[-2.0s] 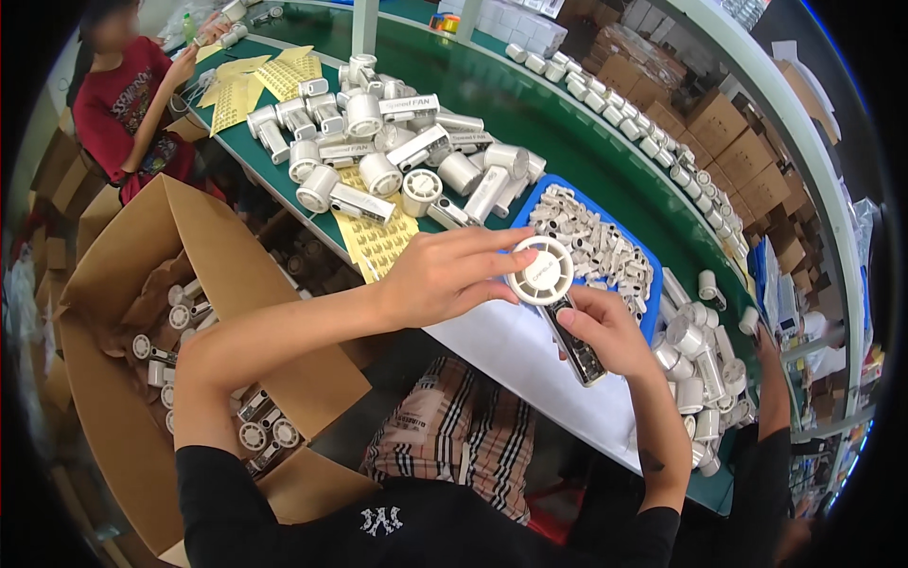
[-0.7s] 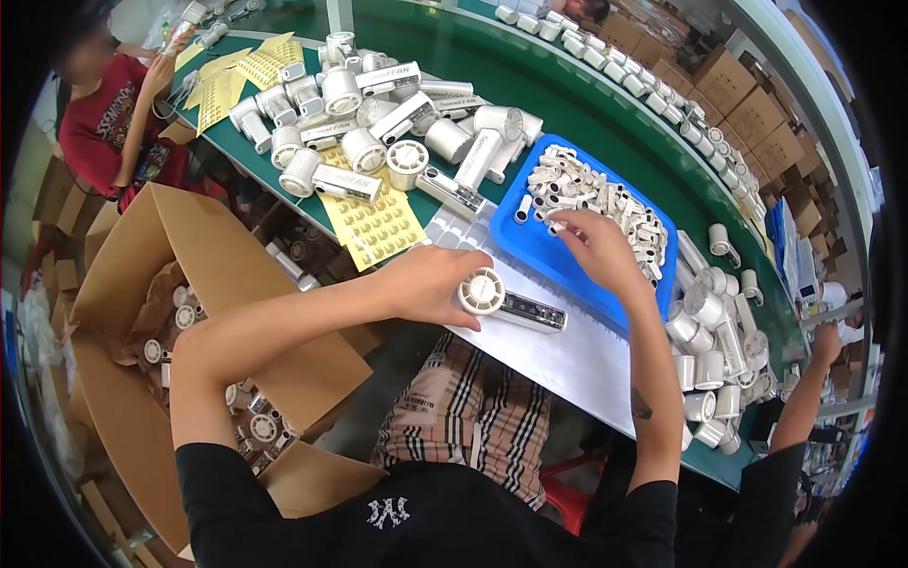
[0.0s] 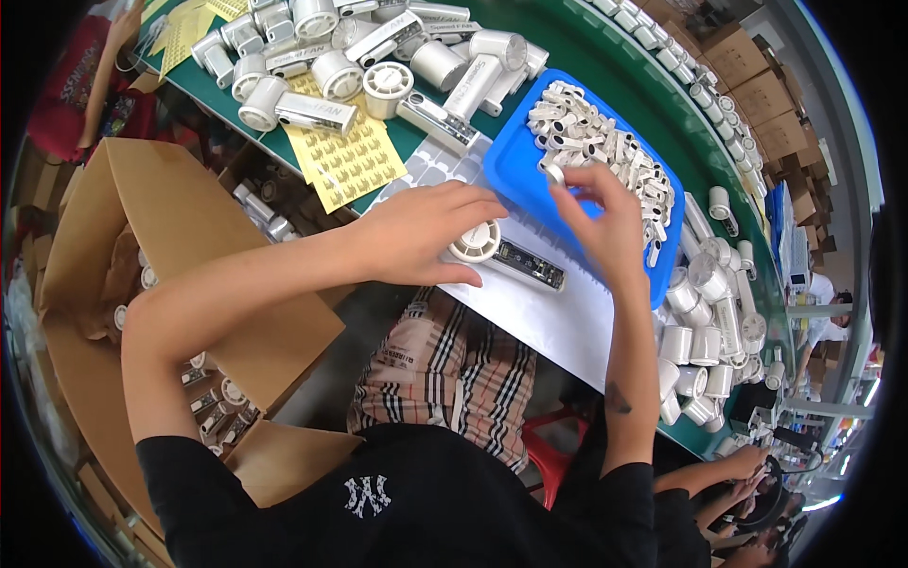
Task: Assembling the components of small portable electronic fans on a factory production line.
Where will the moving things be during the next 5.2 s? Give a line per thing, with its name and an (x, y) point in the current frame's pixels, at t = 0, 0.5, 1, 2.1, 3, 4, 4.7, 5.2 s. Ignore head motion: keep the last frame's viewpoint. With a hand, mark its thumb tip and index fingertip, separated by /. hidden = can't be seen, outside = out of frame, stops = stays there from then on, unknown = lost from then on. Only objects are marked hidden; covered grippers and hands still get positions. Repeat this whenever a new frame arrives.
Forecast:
white handheld fan: (504, 253) (492, 258) (489, 254) (494, 264) (441, 81) (356, 83) (448, 139) (474, 146)
small white cover with black button: (555, 173) (510, 255) (497, 252) hidden hidden hidden hidden hidden
left hand: (471, 277)/(502, 211) (468, 271)/(482, 232) (473, 265)/(491, 237) (480, 275)/(497, 233) (460, 101)/(420, 41) (379, 75)/(346, 56) (461, 170)/(474, 120) (489, 186)/(475, 144)
right hand: (551, 190)/(561, 178) (524, 275)/(517, 248) (513, 268)/(510, 251) (491, 292)/(507, 250) (385, 231)/(393, 204) (391, 218)/(398, 200) (401, 218)/(407, 197) (388, 233)/(397, 218)

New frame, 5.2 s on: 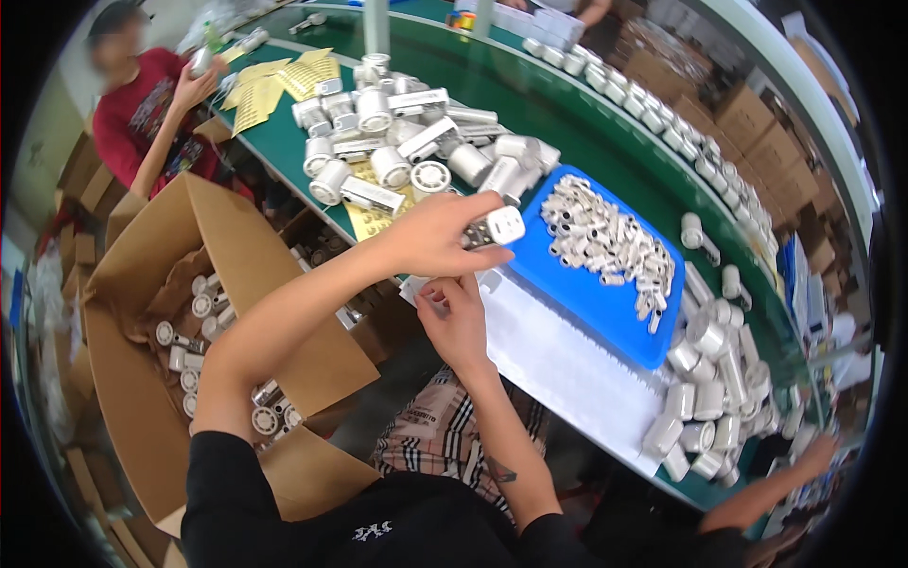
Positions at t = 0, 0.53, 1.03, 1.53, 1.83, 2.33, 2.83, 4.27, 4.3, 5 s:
white handheld fan: (490, 230) (517, 330) (521, 326) (523, 326) (523, 327) (525, 331) (508, 328) (280, 145) (281, 145) hidden
grey sticker with port cutout: hidden (550, 335) (531, 326) (531, 326) (531, 325) (530, 331) (515, 331) hidden hidden hidden
left hand: (500, 261)/(491, 229) (509, 339)/(532, 316) (517, 339)/(534, 310) unknown
right hand: (422, 299)/(430, 288) (560, 332)/(591, 299) (541, 329)/(574, 298) (539, 330)/(574, 295) (538, 330)/(571, 297) (544, 327)/(567, 299) (529, 304)/(516, 297) (546, 349)/(545, 336) (551, 350)/(549, 337) (616, 312)/(626, 301)

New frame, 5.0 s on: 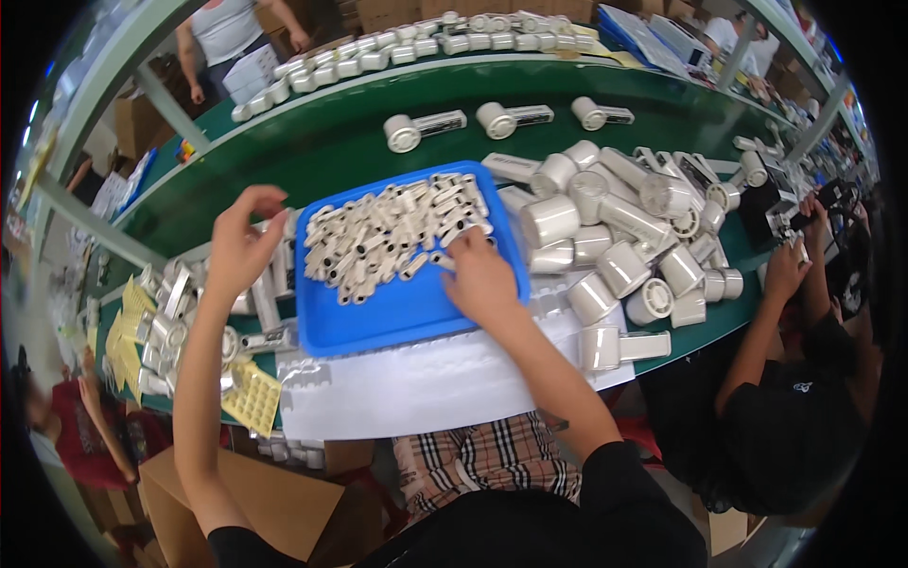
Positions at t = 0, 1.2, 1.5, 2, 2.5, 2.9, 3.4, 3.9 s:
white handheld fan: (423, 129) (404, 366) (416, 388) (395, 383) (398, 386) stops
small white cover with black button: (445, 261) (456, 263) (466, 314) (472, 363) (446, 511) (457, 384) (435, 372) (427, 371)
left hand: (281, 216)/(278, 195) (410, 389)/(380, 330) (404, 407)/(382, 368) (387, 412)/(368, 369) (391, 420)/(366, 381) (392, 416)/(374, 373) stops
right hand: (454, 275)/(454, 257) (474, 261)/(451, 247) (482, 315)/(467, 301) (475, 373)/(461, 351) (450, 520)/(429, 493) (470, 397)/(446, 367) (453, 369)/(432, 356) (444, 376)/(430, 361)

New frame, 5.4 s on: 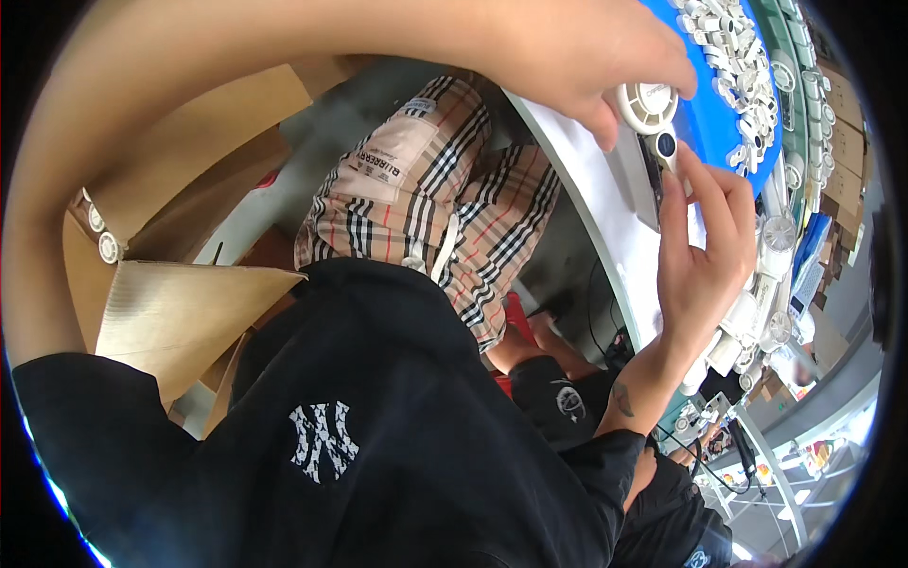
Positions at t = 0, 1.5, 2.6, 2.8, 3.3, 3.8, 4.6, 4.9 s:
white handheld fan: (651, 145) (617, 112) (626, 131) (639, 111) (616, 120) (621, 138) (626, 130) (624, 128)
small white cover with black button: (667, 151) (686, 122) (667, 92) (709, 114) (665, 135) (655, 151) (642, 134) (642, 135)
left hand: (610, 132)/(656, 90) (572, 75)/(654, 71) (590, 84)/(667, 86) (582, 81)/(665, 57) (577, 103)/(650, 79) (586, 134)/(632, 95) (594, 121)/(648, 109) (583, 120)/(639, 111)
right hand: (672, 182)/(680, 151) (667, 138)/(691, 110) (651, 116)/(679, 90) (693, 132)/(714, 109) (660, 161)/(683, 136) (653, 178)/(670, 154) (646, 167)/(666, 140) (652, 175)/(665, 141)

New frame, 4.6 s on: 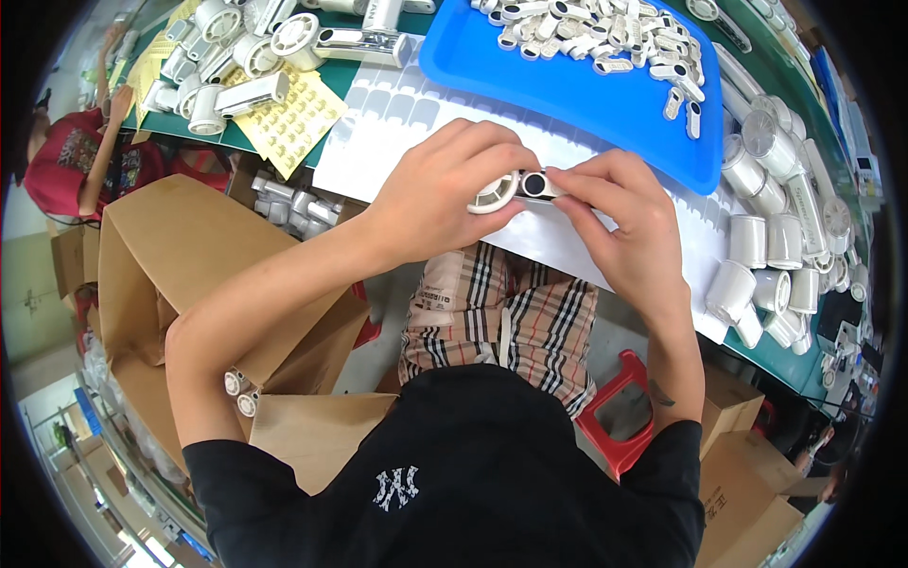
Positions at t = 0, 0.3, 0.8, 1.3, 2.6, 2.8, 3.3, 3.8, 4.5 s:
white handheld fan: (528, 192) (524, 192) (550, 205) (535, 186) (484, 164) (344, 82) (296, 68) (378, 116) (479, 177)
left hand: (510, 199)/(528, 164) (503, 204)/(524, 171) (516, 228)/(529, 202) (522, 198)/(534, 153) (462, 204)/(471, 153) (353, 132)/(361, 85) (327, 91)/(327, 51) (403, 147)/(408, 100) (457, 201)/(476, 153)
right hand: (566, 204)/(558, 174) (568, 208)/(555, 177) (557, 213)/(554, 158) (548, 204)/(558, 158) (543, 162)/(540, 97) (496, 154)/(492, 126) (445, 121)/(445, 110) (444, 121)/(449, 114) (494, 204)/(536, 50)

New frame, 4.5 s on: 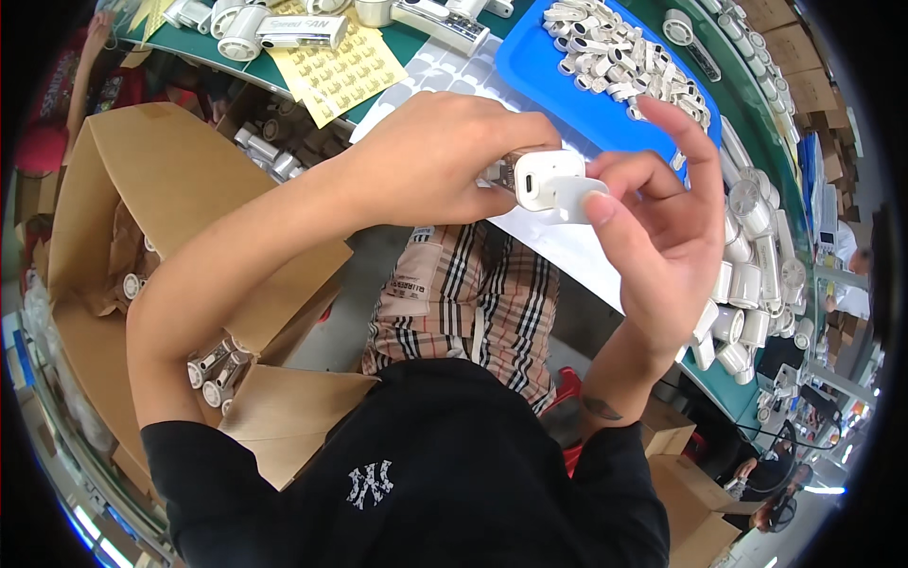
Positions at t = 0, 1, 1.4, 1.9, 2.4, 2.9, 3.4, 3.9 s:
white handheld fan: (536, 177) (540, 185) (537, 185) (538, 186) (537, 184) (538, 184) (538, 183) (514, 163)
grey sticker with port cutout: (573, 199) (553, 191) (552, 190) (550, 190) (553, 190) (552, 189) (549, 185) (522, 166)
left hand: (506, 194)/(541, 156) (497, 191)/(539, 154) (499, 189)/(539, 153) (498, 187)/(538, 154) (499, 188)/(538, 152) (497, 187)/(536, 151) (497, 187)/(539, 150) (497, 179)/(517, 142)

